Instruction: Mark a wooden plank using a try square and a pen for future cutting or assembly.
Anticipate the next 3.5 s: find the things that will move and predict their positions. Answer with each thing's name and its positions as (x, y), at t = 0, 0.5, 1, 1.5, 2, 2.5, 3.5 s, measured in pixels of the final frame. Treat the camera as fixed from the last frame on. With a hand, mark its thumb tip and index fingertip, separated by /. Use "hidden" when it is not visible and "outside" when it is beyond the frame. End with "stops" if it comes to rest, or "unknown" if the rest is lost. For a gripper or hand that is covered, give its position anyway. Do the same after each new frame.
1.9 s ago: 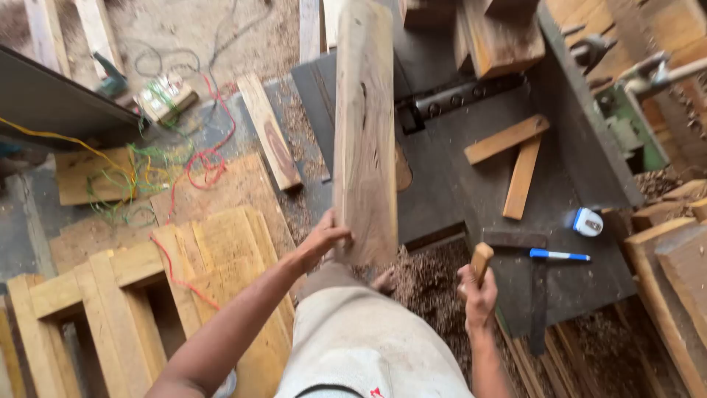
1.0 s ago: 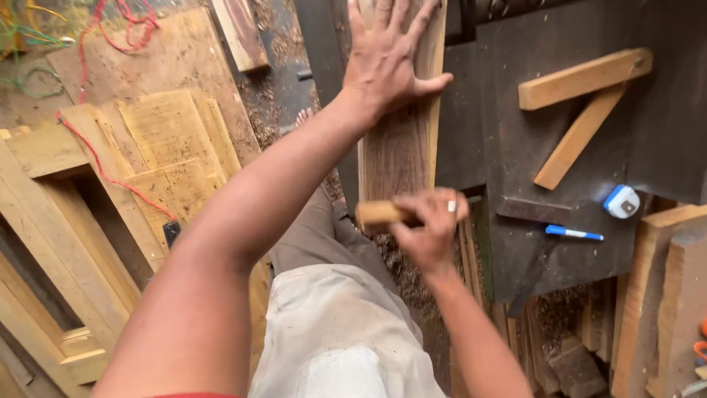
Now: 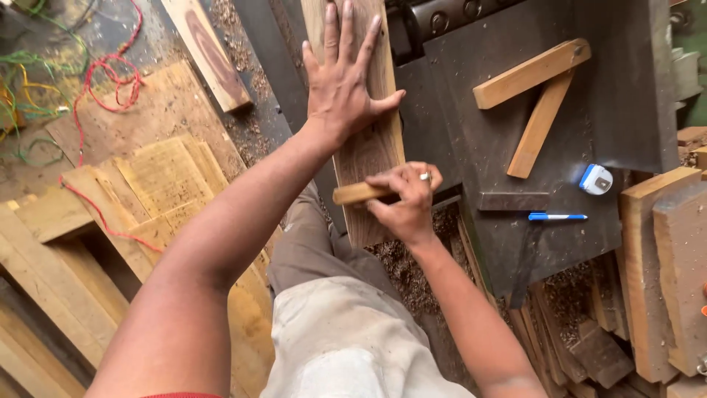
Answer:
light plank with dark grain and knot holes: (356, 83) (353, 82) (337, 72) (347, 184) (329, 122) (334, 107) (358, 140)
small wooden marking gauge: (373, 189) (388, 182) (495, 263) (423, 149) (339, 92) (329, 65) (350, 0)
left hand: (401, 94)/(376, 17) (396, 96)/(367, 20) (394, 77)/(290, 16) (304, 123)/(263, 79) (292, 14)/outside (295, 11)/outside (291, 13)/outside
right hand: (371, 199)/(372, 182) (381, 193)/(389, 172) (485, 264)/(502, 253) (413, 156)/(426, 137) (330, 100)/(334, 74) (327, 66)/(332, 52) (355, 28)/(367, 0)

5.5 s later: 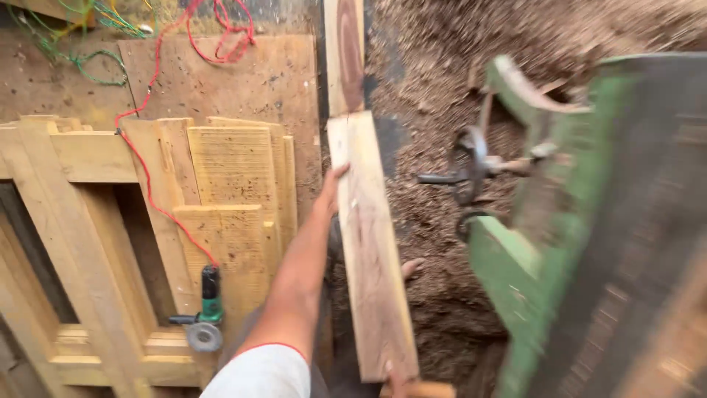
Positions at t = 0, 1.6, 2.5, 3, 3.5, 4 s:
light plank with dark grain and knot holes: (370, 243) (449, 77) stops
small wooden marking gauge: (422, 389) (572, 380) outside outside outside outside
left hand: (348, 165)/(356, 164) (381, 234)/(368, 227) outside (501, 367)/(486, 337) outside/(469, 307) (455, 392)/(487, 287)
right hand: (397, 379)/(413, 378) (526, 374)/(540, 387) unknown

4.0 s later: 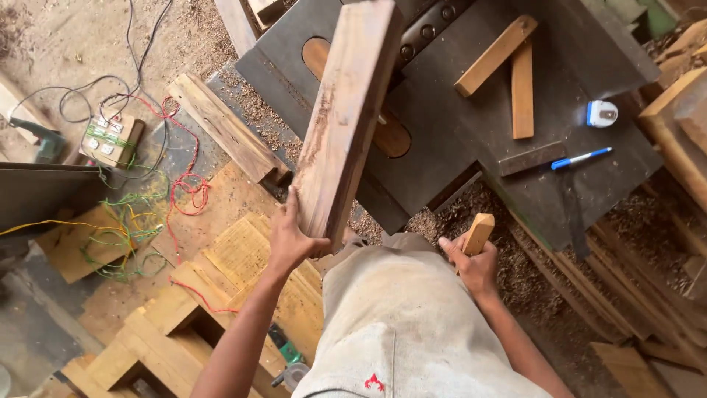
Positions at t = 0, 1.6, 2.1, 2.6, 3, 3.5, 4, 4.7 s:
small wooden marking gauge: (476, 238) (383, 182) (376, 207) (373, 200) (373, 204) (374, 203) (383, 191) (436, 164)
plank with one dark brown face and one tan face: (346, 124) hidden (361, 146) (367, 137) (372, 128) (377, 123) (375, 122) (332, 175)
right hand: (444, 244)/(455, 258) (379, 197)/(386, 179) (373, 214)/(378, 203) (369, 210)/(375, 200) (369, 213)/(375, 205) (369, 210)/(377, 200) (390, 194)/(397, 185) (431, 173)/(443, 160)

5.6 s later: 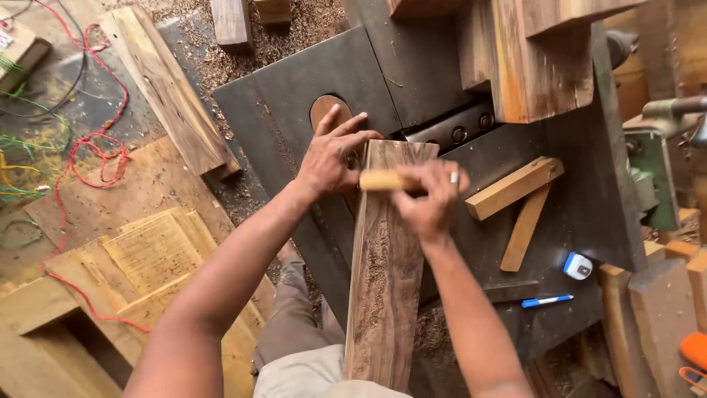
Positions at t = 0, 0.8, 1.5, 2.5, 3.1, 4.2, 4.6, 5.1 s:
small wooden marking gauge: (395, 180) (391, 197) (492, 297) (493, 322) (464, 374) (428, 331) (410, 341) (410, 326)
plank with one dark brown face and one tan face: (387, 265) (387, 269) (388, 250) (367, 239) (366, 257) (417, 231) (413, 239) (411, 228)
left hand: (366, 169)/(378, 138) (358, 163)/(373, 142) (351, 153)/(337, 130) (229, 244)/(207, 236) (254, 331)/(258, 288) (416, 255)/(372, 216) (434, 226)/(399, 180) (435, 219)/(396, 176)
right hand: (394, 187)/(401, 174) (380, 200)/(394, 183) (492, 312)/(479, 299) (520, 324)/(490, 313) (487, 378)/(463, 362) (424, 343)/(434, 326) (404, 342)/(412, 331) (401, 328)/(411, 319)

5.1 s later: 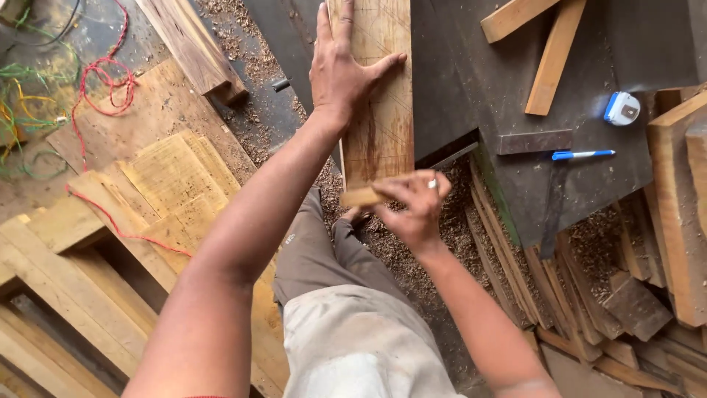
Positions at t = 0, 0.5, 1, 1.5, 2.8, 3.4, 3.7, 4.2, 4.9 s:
small wooden marking gauge: (378, 193) (372, 174) (379, 183) (375, 200) outside outside outside outside outside
plank with one dark brown face and one tan face: (373, 77) (372, 75) (377, 69) (369, 73) (347, 86) (335, 58) (332, 36) (347, 51) (355, 91)
left hand: (402, 66)/outside (400, 69)/(342, 1) (401, 68)/outside (396, 66)/outside outside outside outside outside outside
right hand: (368, 198)/(377, 185) (368, 183)/(374, 166) (371, 188)/(376, 172) (372, 209)/(376, 192) outside outside outside outside outside

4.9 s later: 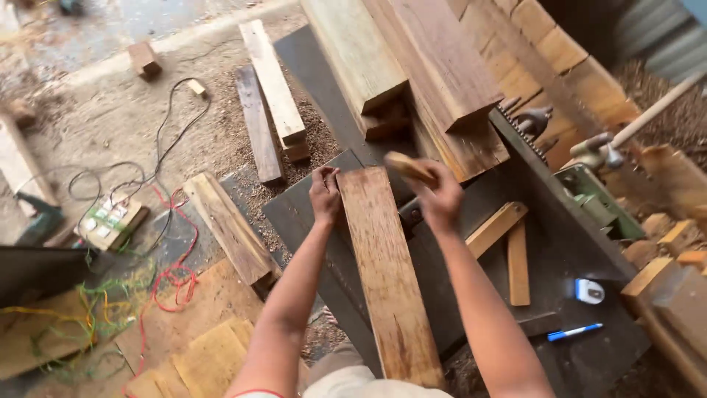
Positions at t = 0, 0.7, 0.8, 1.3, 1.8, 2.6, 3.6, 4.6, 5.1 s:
small wooden marking gauge: (411, 169) (419, 329) (414, 333) (391, 337) (335, 208) (336, 196) (358, 194) hidden hidden
plank with one dark brown face and one tan face: (389, 276) (372, 227) (365, 226) (340, 242) (331, 242) (292, 275) (279, 204) stops
pale greenish-yellow plank: (356, 50) (356, 50) (356, 50) (356, 50) (356, 50) (356, 50) (356, 50) outside (350, 22)
left hand: (325, 175)/(324, 170) (385, 345)/(376, 334) (379, 353)/(376, 341) (352, 388)/(319, 352) (270, 371)/(277, 332) (266, 265)/(262, 276) (276, 349)/(271, 360) (401, 101)/(358, 62) (378, 109)/(375, 111)
right hand: (409, 180)/(415, 168) (409, 351)/(416, 334) (405, 359)/(410, 343) (380, 351)/(385, 342) (336, 213)/(341, 204) (326, 199)/(343, 195) (346, 196)/(365, 191) unknown

